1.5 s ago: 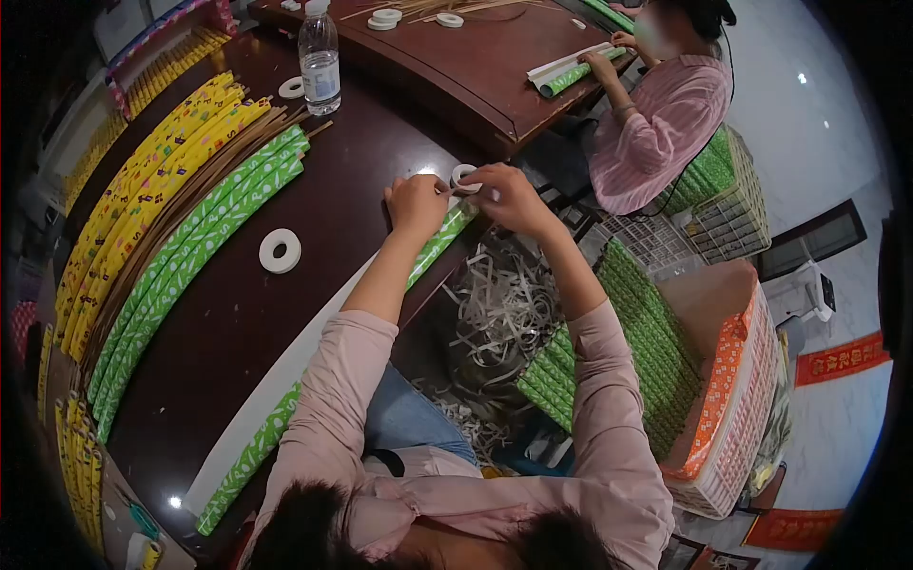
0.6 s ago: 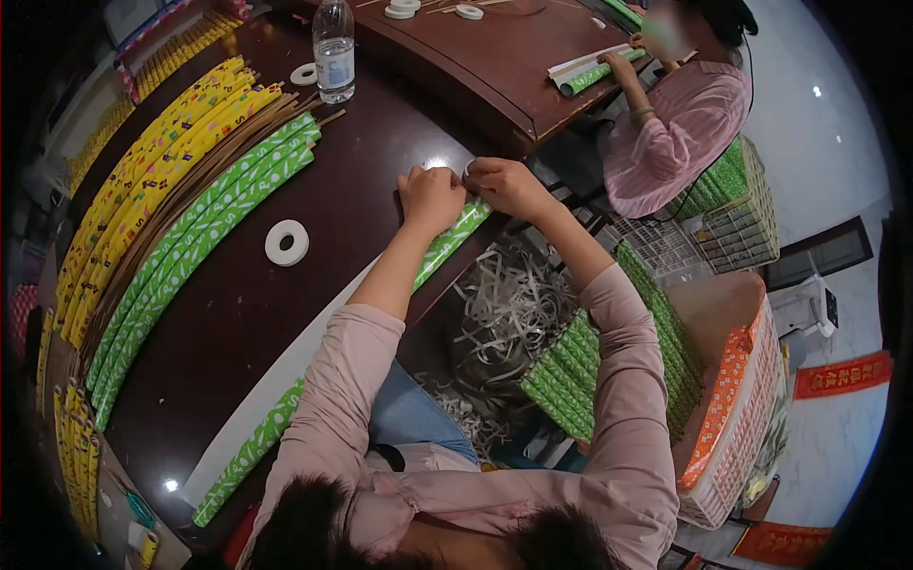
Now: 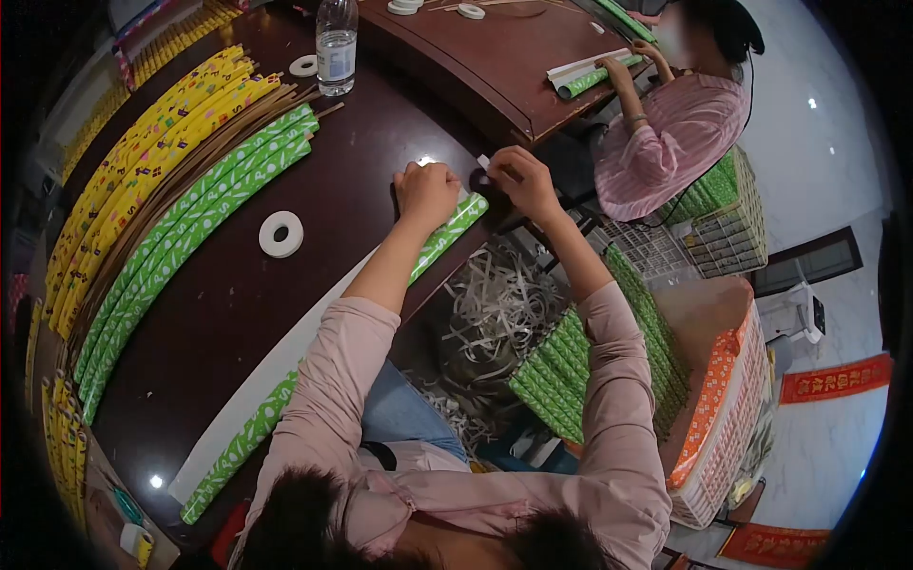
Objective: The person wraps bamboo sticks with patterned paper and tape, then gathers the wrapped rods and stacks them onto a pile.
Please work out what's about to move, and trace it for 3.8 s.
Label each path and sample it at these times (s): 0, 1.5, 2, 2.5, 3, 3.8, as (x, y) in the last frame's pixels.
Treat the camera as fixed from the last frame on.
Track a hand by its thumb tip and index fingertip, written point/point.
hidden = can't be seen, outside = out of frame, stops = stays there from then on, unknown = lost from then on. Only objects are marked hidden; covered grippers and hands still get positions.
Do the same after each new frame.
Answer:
green patterned paper roll: (311, 339) (286, 369) (256, 377) (250, 398) (239, 399) (236, 413)
small white tape roll: (485, 165) (348, 155) stops
left hand: (454, 186)/(451, 187) (436, 319)/(424, 309) (211, 476)/(187, 461) (216, 478)/(198, 463) (213, 487)/(200, 471) (172, 508)/(153, 504)
right hand: (491, 173)/(491, 166) (405, 281)/(410, 248) (368, 302)/(379, 259) (221, 397)/(205, 373) (167, 490)/(166, 479) (164, 493)/(162, 493)

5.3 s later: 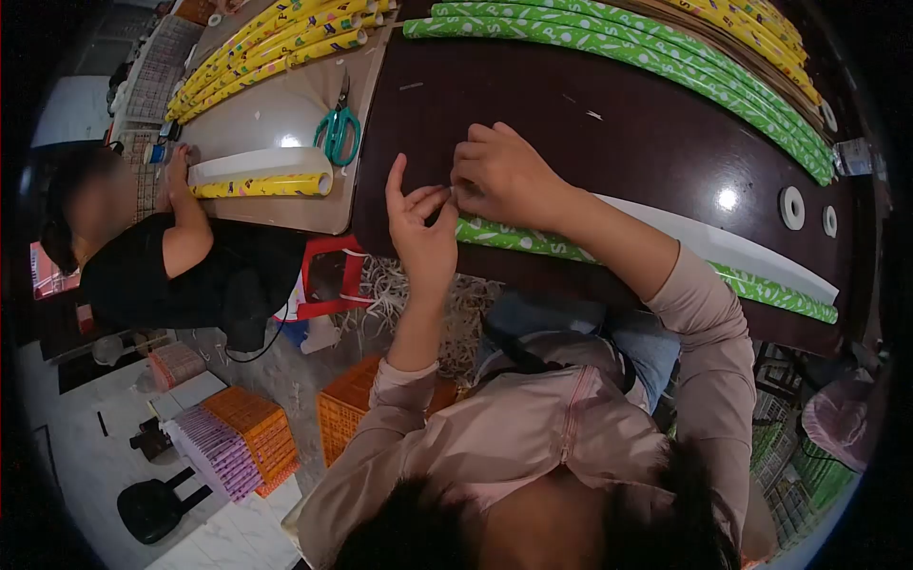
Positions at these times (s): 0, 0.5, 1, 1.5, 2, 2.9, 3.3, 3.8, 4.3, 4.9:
green patterned paper roll: (628, 242) (614, 245) (617, 246) (621, 248) (626, 251) (693, 262) (705, 269) (703, 269) (714, 271) (712, 269)
white tape backing strip: (454, 191) (454, 191) (469, 169) (477, 174) (482, 174) (801, 316) (770, 280) (759, 270) (766, 331) (835, 399)
left hand: (454, 200)/(402, 158) (454, 200)/(403, 159) (447, 204)/(407, 164) (476, 215)/(466, 160) (429, 214)/(424, 168) (504, 242)/(523, 211) (477, 235)/(499, 206) (681, 287)/(704, 258) (680, 278)/(699, 255) (677, 276)/(696, 253)
right hand: (462, 195)/(466, 185) (460, 194)/(462, 182) (475, 164)/(479, 158) (473, 163)/(479, 156) (477, 159)/(484, 155) (849, 390)/(845, 399) (737, 315)/(744, 286) (722, 303)/(726, 277) (774, 278)/(783, 275) (828, 425)/(826, 426)

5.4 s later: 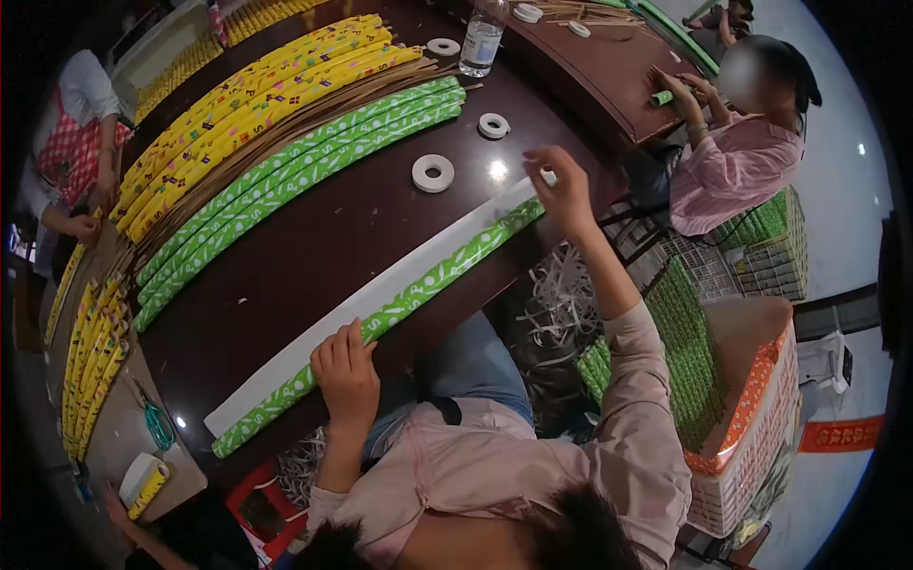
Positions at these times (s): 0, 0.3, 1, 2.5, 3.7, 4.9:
green patterned paper roll: (378, 313) (379, 314) (377, 315) (388, 303) (344, 341) (322, 364)
thin brown bamboo stick: hidden hidden (358, 96) outside (323, 306) (249, 398)
left hand: (368, 345)/(357, 321) (368, 345)/(355, 321) (369, 346)/(352, 322) (367, 347)/(352, 322) (374, 353)/(361, 332) (265, 427)/(240, 408)
right hand: (530, 166)/(528, 151) (402, 182)/(400, 173) (344, 93)/(344, 95) unknown

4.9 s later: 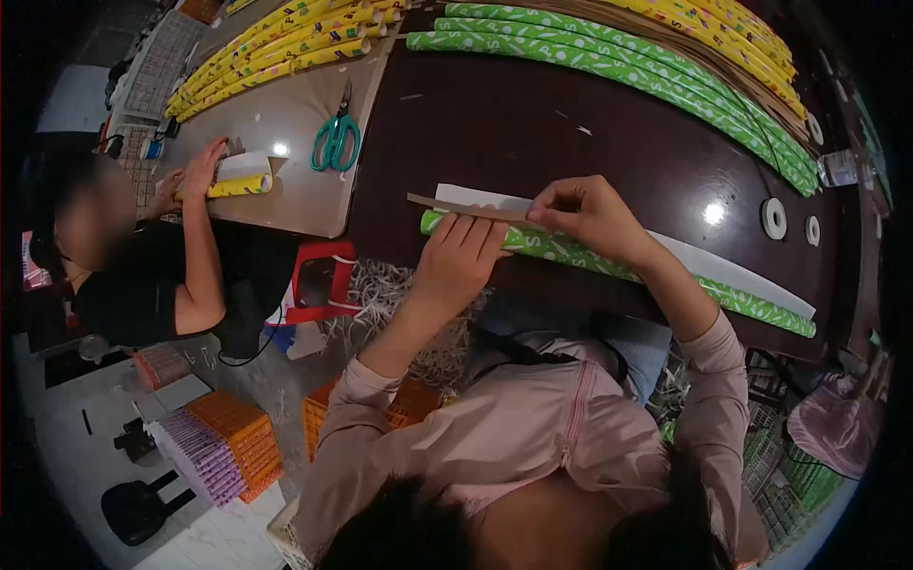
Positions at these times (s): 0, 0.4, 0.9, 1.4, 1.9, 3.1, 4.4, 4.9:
green patterned paper roll: (621, 261) (618, 263) (616, 262) (616, 264) (619, 266) (640, 266) (651, 269) (671, 278)
thin brown bamboo stick: (535, 221) (537, 215) (544, 210) (548, 213) (552, 215) (637, 238) (640, 238) (668, 246)
left hand: (498, 252)/(502, 215) (500, 254)/(500, 221) (501, 253)/(499, 221) (500, 253)/(478, 206) (499, 254)/(479, 207) (495, 252)/(479, 214) (596, 283)/(580, 226) (637, 288)/(652, 245)
right hand: (533, 219)/(531, 222) (540, 212)/(539, 214) (550, 212)/(550, 211) (551, 210)/(553, 210) (552, 213)/(552, 211) (672, 247)/(689, 233) stops

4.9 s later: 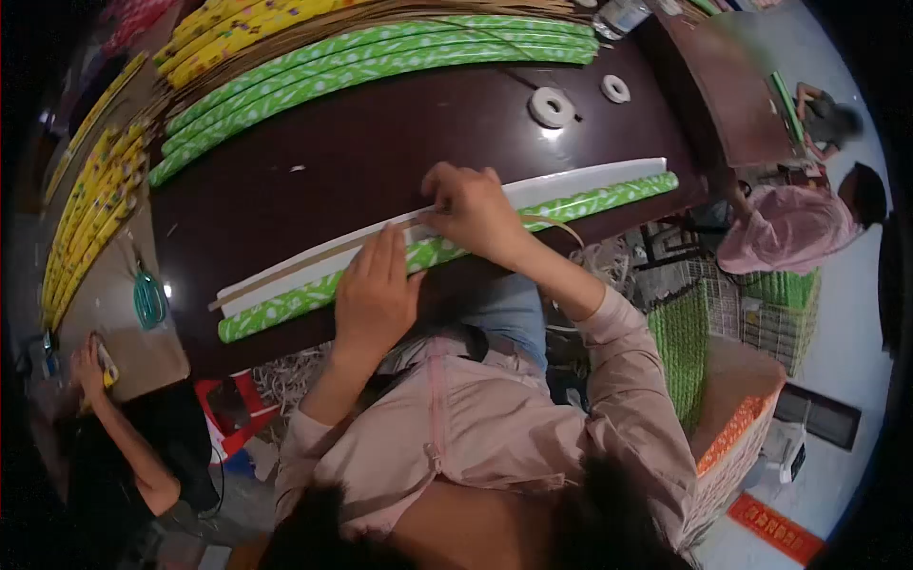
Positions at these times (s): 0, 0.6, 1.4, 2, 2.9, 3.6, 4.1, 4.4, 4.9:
green patterned paper roll: (442, 245) (478, 230) (485, 224) (482, 226) (429, 246) (416, 253) (436, 255) (437, 256) (462, 251)
thin brown bamboo stick: (421, 218) (466, 208) (460, 201) (452, 206) (413, 224) (390, 228) (426, 245) hidden hidden
left hand: (415, 276)/(398, 231) (407, 273)/(399, 237) (407, 271)/(401, 236) (406, 270)/(401, 236) (413, 275)/(398, 239) (412, 276)/(399, 236) (407, 284)/(409, 264) (417, 319)/(424, 293) (432, 273)/(447, 232)
right hand: (428, 217)/(432, 194) (689, 177)/(691, 163) (653, 165)/(667, 156) (654, 167)/(667, 152) (530, 158)/(528, 131) (461, 211)/(459, 205) (483, 247)/(473, 231) (496, 255)/(472, 240) (500, 265)/(471, 241)

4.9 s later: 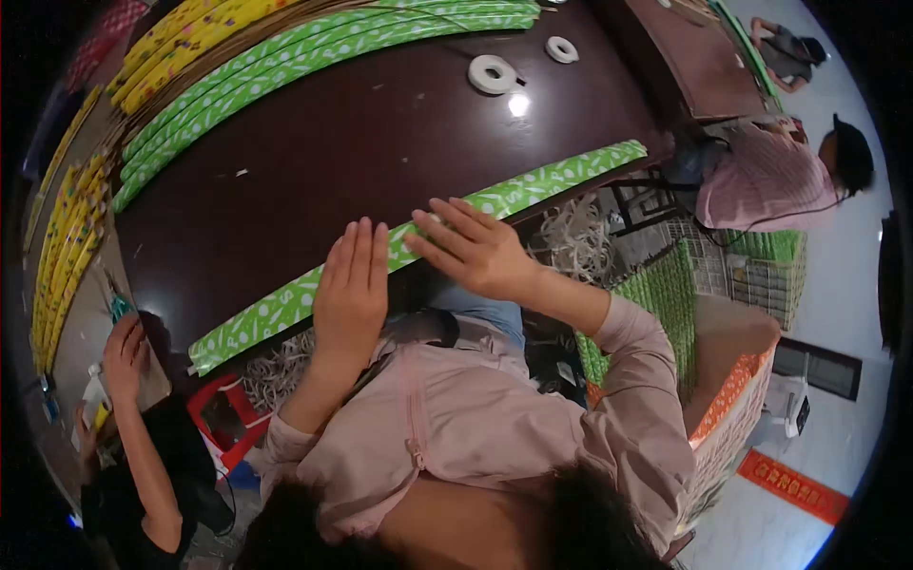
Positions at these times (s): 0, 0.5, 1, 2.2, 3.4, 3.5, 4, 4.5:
green patterned paper roll: (402, 244) (447, 220) (450, 219) (455, 217) (487, 207) (488, 207) (478, 210) (430, 230)
left hand: (375, 271)/(383, 227) (369, 265)/(380, 229) (359, 270)/(387, 229) (370, 272)/(406, 246) (379, 269)/(415, 244) stops
right hand: (445, 253)/(409, 233) (647, 163)/(638, 168) (645, 146)/(639, 150) (639, 154)/(661, 155) (579, 208)/(590, 162) (586, 205)/(599, 161) (623, 185)/(647, 155) (638, 174)/(661, 142)

